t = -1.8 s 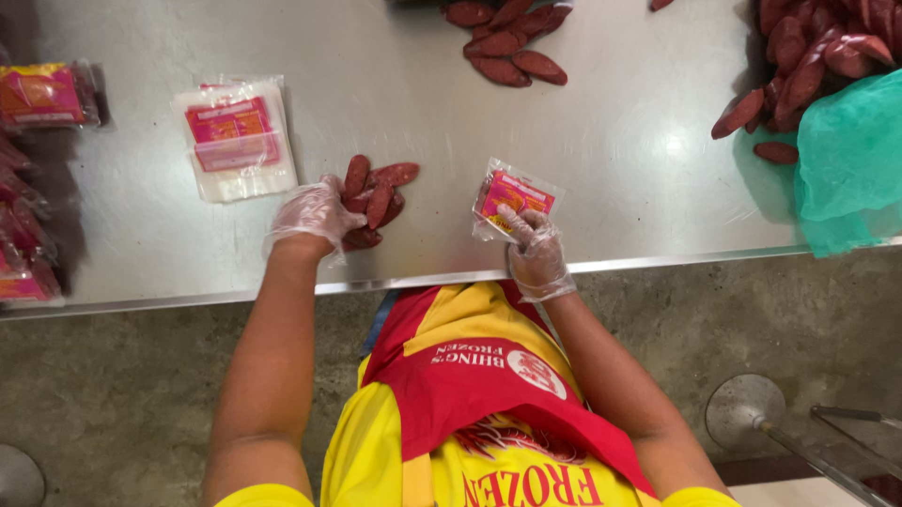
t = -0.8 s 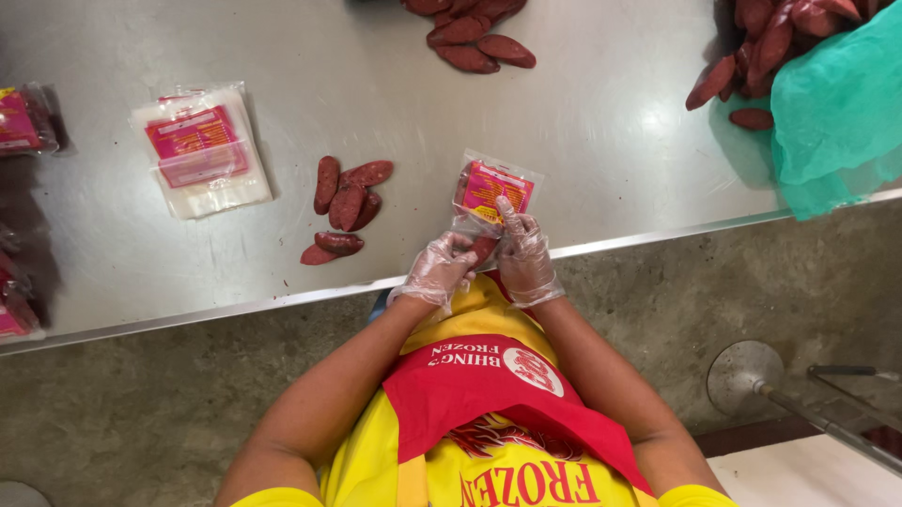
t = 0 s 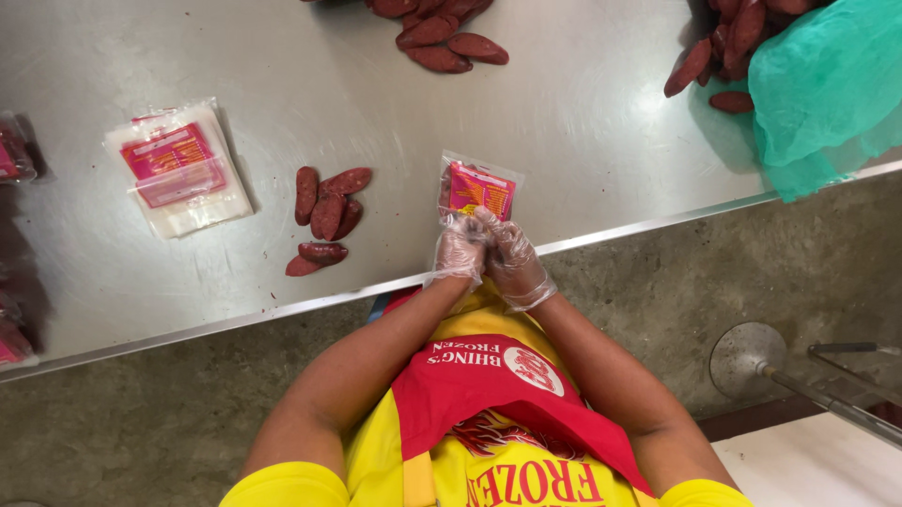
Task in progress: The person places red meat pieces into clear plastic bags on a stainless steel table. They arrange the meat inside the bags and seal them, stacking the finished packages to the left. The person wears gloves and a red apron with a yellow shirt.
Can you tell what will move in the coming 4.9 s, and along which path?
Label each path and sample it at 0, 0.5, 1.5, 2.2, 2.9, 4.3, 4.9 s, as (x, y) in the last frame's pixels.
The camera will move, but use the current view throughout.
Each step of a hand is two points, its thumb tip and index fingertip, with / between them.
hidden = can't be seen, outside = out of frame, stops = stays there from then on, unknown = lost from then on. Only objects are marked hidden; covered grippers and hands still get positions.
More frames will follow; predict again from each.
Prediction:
clear plastic bag with pink and yellow label, containing meat: (478, 194) (456, 231) (479, 205) (472, 211) (476, 209) (487, 220) (492, 214)
red meat piece: (323, 252) (323, 252) (323, 252) (323, 252) (429, 276) hidden hidden
red meat piece: (327, 215) (327, 215) (327, 215) (327, 215) (327, 215) (327, 215) (351, 213)
left hand: (488, 234)/(486, 230) (448, 275)/(440, 265) (455, 242)/(447, 241) (367, 266)/(363, 270) (438, 289)/(439, 296) (449, 250)/(453, 246) (358, 208)/(348, 202)
right hand: (486, 252)/(480, 215) (480, 269)/(465, 228) (504, 211)/(493, 208) (499, 214)/(493, 217) (505, 204)/(493, 203) (485, 174)/(470, 170) (521, 225)/(531, 194)

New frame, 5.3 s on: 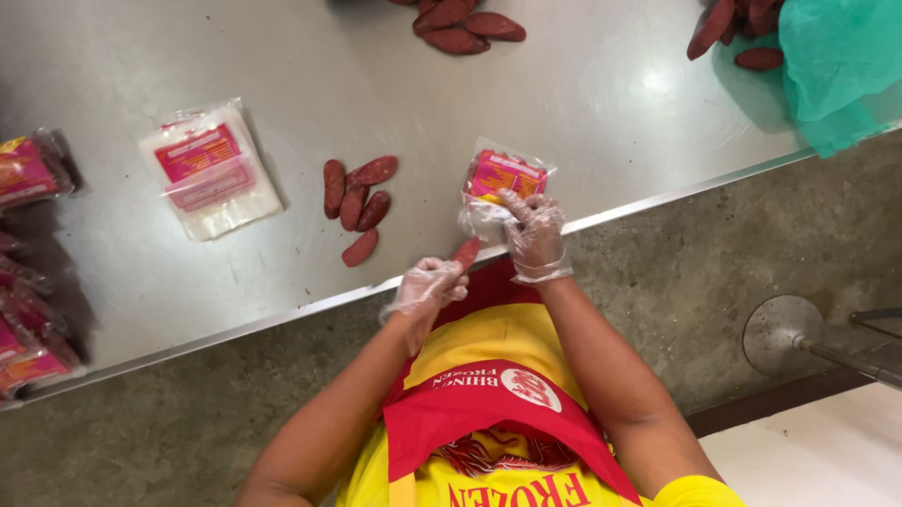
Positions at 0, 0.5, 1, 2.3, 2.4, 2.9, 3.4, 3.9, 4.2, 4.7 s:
clear plastic bag with pink and yellow label, containing meat: (503, 186) (481, 198) (480, 202) (492, 204) (493, 203) (505, 195) (505, 195) (512, 184) (510, 194) (505, 193)
red meat piece: (361, 248) (361, 248) (335, 266) hidden hidden hidden hidden hidden hidden hidden
red meat piece: (374, 211) (374, 211) (374, 211) (360, 232) (363, 231) (495, 249) hidden hidden hidden hidden
red meat piece: (372, 172) (372, 172) (372, 172) (372, 172) (372, 172) (372, 172) (372, 172) (378, 172) (425, 212) (481, 253)
left hand: (455, 265)/(446, 272) (464, 231)/(465, 219) (349, 275)/(338, 262) (368, 233)/(357, 219) (373, 239)/(364, 228) (491, 248)/(478, 246) (508, 238)/(513, 241) (382, 183)/(380, 180) (422, 196)/(435, 204) (483, 264)/(488, 242)
right hand: (503, 218)/(502, 195) (475, 240)/(467, 217) (472, 238)/(467, 209) (483, 232)/(484, 198) (492, 227)/(493, 191) (515, 237)/(516, 207) (516, 237)/(510, 214) (518, 226)/(519, 205) (491, 230)/(500, 192) (480, 254)/(476, 211)

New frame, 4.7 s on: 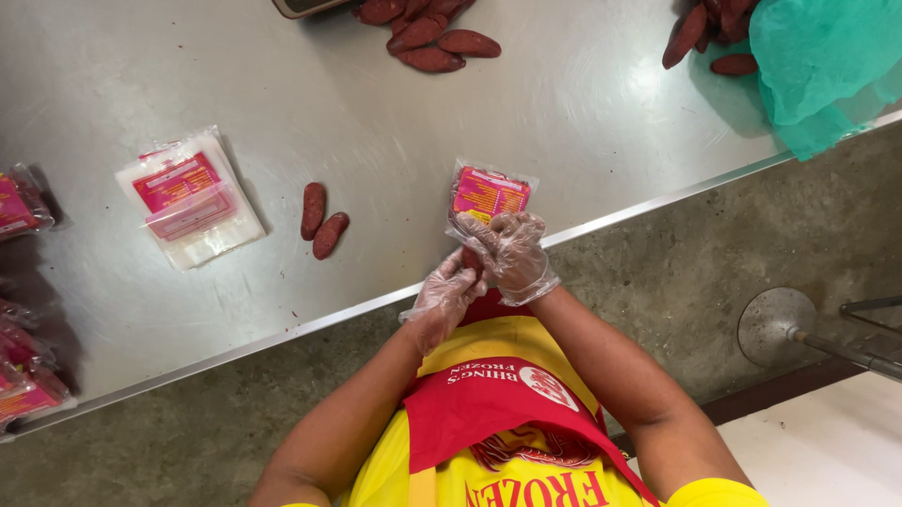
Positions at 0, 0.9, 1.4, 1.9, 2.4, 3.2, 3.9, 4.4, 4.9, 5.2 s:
red meat piece: (330, 235) (330, 235) (334, 227) (369, 244) (472, 272) hidden hidden hidden hidden hidden
red meat piece: (313, 210) (313, 210) (313, 210) (313, 210) (313, 210) (313, 210) (454, 272) hidden hidden hidden
left hand: (473, 272)/(477, 249) (456, 229)/(468, 221) (381, 242)/(371, 231) (384, 270)/(376, 251) (458, 279)/(461, 269) (408, 237)/(399, 231) (447, 287)/(451, 272) (475, 242)/(480, 240) (461, 234)/(461, 225) (473, 238)/(495, 202)
right hand: (468, 262)/(462, 221) (475, 248)/(459, 227) (478, 245)/(469, 214) (480, 239)/(480, 207) (479, 245)/(479, 221) (477, 247)/(475, 222) (497, 251)/(495, 227) (489, 259)/(483, 238) (503, 244)/(515, 227) (511, 246)/(513, 236)

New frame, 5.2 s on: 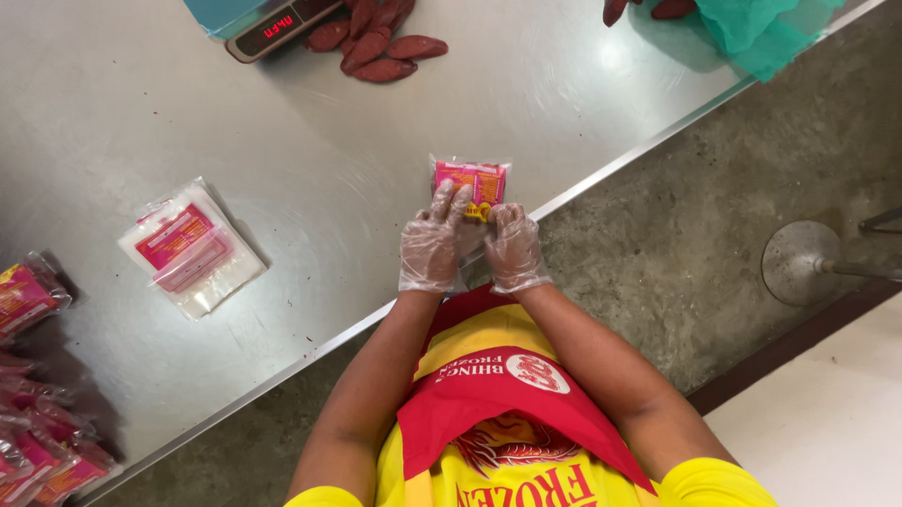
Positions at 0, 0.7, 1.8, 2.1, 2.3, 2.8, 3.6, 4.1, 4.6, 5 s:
clear plastic bag with pink and yellow label, containing meat: (469, 193) (475, 198) (474, 190) (474, 185) (477, 186) (462, 209) (432, 214) (435, 212) (425, 211) (467, 195)
left hand: (454, 228)/(465, 187) (447, 193)/(459, 180) (458, 223)/(467, 192) (432, 196)/(430, 188) (454, 216)/(464, 178) (444, 241)/(438, 182) (401, 222)/(394, 223) (450, 235)/(421, 185) (410, 201)/(420, 206) (397, 262)/(380, 246)
right hand: (493, 227)/(492, 217) (500, 181)/(496, 179) (488, 161)/(484, 155) (490, 160)/(486, 157) (488, 158)/(486, 153) (482, 186)/(474, 182) (451, 191)/(428, 186) (446, 199)/(413, 182) (453, 141)/(449, 112) (464, 139)/(430, 168)

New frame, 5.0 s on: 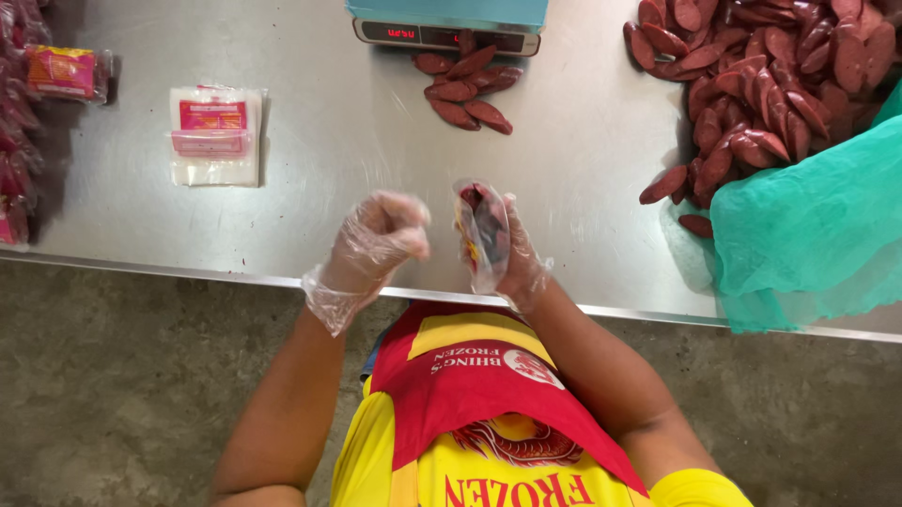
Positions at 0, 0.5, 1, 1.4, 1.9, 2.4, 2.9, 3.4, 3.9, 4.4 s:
clear plastic bag with pink and yellow label, containing meat: (482, 235) (501, 286) (495, 260) (501, 258) (502, 266) (495, 258) (477, 259) (482, 252) (513, 238) (484, 277)
left hand: (421, 238)/(414, 218) (484, 241)/(498, 267) (456, 210)/(473, 231) (466, 216)/(488, 230) (485, 248)/(493, 236) (474, 237)/(484, 233) (452, 263)/(456, 276) (446, 225)/(435, 220) (496, 235)/(499, 217) (490, 301)/(485, 261)
right hand: (511, 195)/(469, 197) (495, 242)/(472, 248) (515, 228)/(513, 230) (566, 222)/(533, 229) (517, 231)/(518, 228) (503, 238)/(504, 239) (487, 275)/(488, 280) (501, 240)/(507, 238) (501, 254)/(509, 209) (501, 299)/(493, 274)

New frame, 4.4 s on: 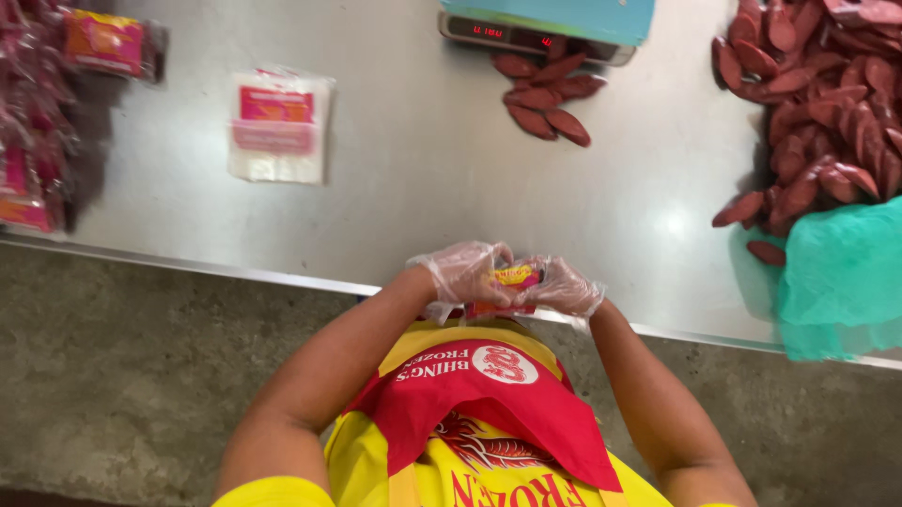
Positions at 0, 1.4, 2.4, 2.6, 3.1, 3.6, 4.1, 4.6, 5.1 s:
clear plastic bag with pink and yellow label, containing meat: (507, 284) (102, 95) stops
bunch of red meat pieces: (545, 94) (545, 94) (522, 69) (487, 133) (474, 232) (465, 230) stops
empty clear plastic bag with pink label: (275, 121) (275, 121) (275, 121) (275, 121) (236, 42) (129, 61) (138, 40) (143, 51) (164, 76)
left hand: (507, 305)/(504, 263) (252, 105)/(255, 75) (509, 117)/(518, 97) (471, 178)/(480, 164) (345, 174)/(346, 149) (302, 108)/(292, 99) (319, 174)/(315, 164) (314, 133)/(293, 85) (321, 174)/(317, 167)
right hand: (516, 301)/(509, 275) (470, 255)/(470, 250) (526, 100)/(538, 91) (490, 159)/(491, 145) (491, 216)/(501, 197) (351, 219)/(354, 189) (348, 224)/(345, 194) (346, 222)/(343, 200) (346, 214)/(351, 181)

